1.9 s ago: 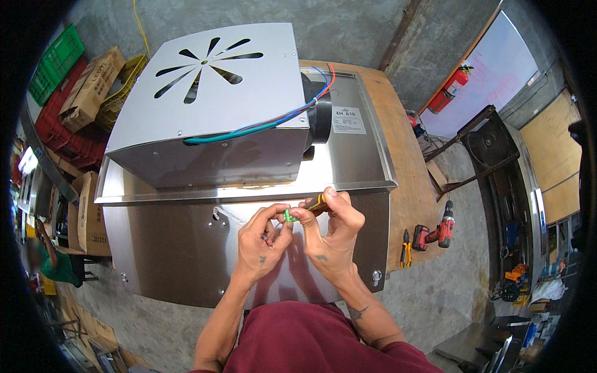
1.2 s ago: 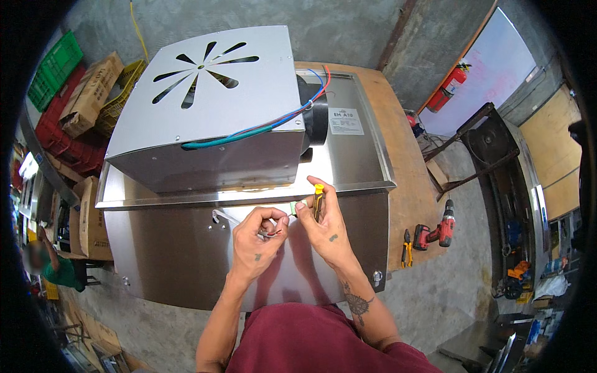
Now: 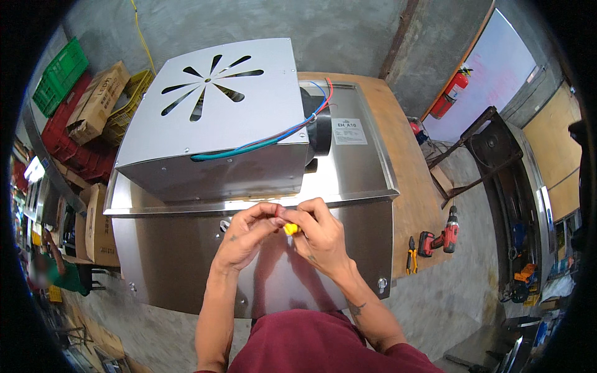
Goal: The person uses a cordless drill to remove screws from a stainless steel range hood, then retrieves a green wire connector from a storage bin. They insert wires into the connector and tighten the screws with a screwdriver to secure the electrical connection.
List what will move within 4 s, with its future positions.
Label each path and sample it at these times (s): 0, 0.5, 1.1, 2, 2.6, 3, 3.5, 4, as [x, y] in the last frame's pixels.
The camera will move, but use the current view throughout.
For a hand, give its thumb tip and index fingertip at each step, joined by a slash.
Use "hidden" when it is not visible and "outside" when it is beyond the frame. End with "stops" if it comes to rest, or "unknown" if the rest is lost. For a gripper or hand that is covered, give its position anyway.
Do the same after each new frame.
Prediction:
yellow and black screwdriver: [291, 229] [326, 202] [315, 204] [314, 215] [315, 219] [313, 208] [322, 210] [320, 212]
thin wires in white sleeve: [276, 214] [276, 215] [267, 221] [266, 219] [269, 221] [269, 220] [268, 229] [268, 232]
left hand: [278, 222]/[282, 212] [277, 220]/[278, 214] [265, 209]/[269, 209] [274, 217]/[280, 212] [282, 221]/[285, 217] [281, 219]/[283, 212] [283, 226]/[284, 219] [285, 226]/[289, 223]
right hand: [291, 225]/[286, 212] [302, 203]/[307, 198] [302, 207]/[299, 204] [299, 216]/[298, 209] [292, 222]/[296, 214] [304, 211]/[300, 206] [313, 210]/[302, 207] [313, 212]/[299, 211]

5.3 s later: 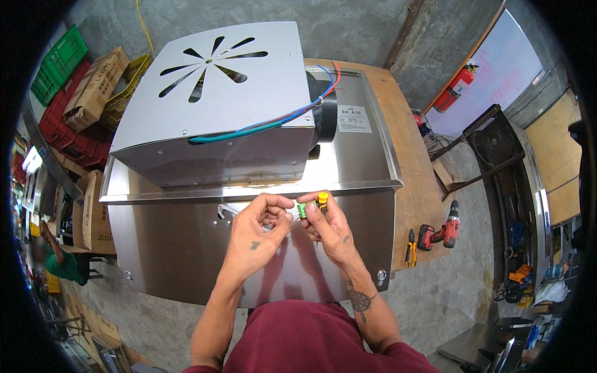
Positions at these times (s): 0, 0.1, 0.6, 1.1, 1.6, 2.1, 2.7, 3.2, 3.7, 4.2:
yellow and black screwdriver: [323, 202] [323, 202] [323, 204] [321, 205] [317, 207] [318, 205] [323, 187] [341, 187] [332, 188] [316, 190]
left hand: [291, 218]/[288, 207] [292, 218]/[289, 207] [295, 219]/[290, 220] [293, 218]/[290, 220] [295, 217]/[291, 212] [296, 221]/[296, 199] stops
right hand: [310, 204]/[298, 201] [310, 203]/[297, 201] [315, 205]/[297, 199] [309, 206]/[295, 200] [305, 212]/[293, 193] [304, 212]/[303, 198] [320, 199]/[320, 176] [332, 196]/[357, 164] [321, 199]/[346, 168] [312, 204]/[320, 173]

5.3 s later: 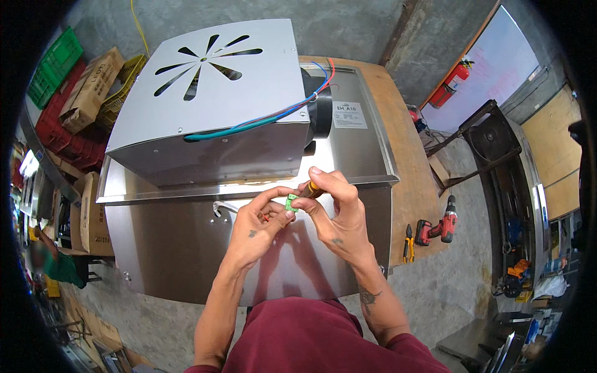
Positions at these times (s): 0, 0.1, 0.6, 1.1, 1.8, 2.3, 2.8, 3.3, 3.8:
green wire connector: [291, 202] [292, 201] [293, 200] [294, 200] [295, 202] [293, 202] [292, 194] [298, 193] [308, 188]
yellow and black screwdriver: [311, 188] [306, 189] [320, 186] [315, 188] [322, 186] [315, 190] [338, 165] [323, 183] [327, 182]
thin wires in white sleeve: [267, 216] [267, 214] [267, 213] [268, 212] [270, 214] [269, 214] [266, 210] [270, 208] [274, 196]
left hand: [291, 213]/[290, 191] [291, 211]/[290, 189] [291, 210]/[292, 188] [293, 209]/[292, 187] [295, 212]/[295, 190] [294, 212]/[294, 191] [291, 207]/[289, 182] [295, 206]/[288, 184] [279, 196]/[276, 191]
right hand: [309, 202]/[308, 173] [306, 203]/[306, 169] [311, 195]/[329, 174] [306, 202]/[315, 172] [311, 198]/[318, 172] [301, 202]/[316, 175] [322, 169]/[335, 143] [306, 186]/[318, 162] [316, 186]/[321, 168]

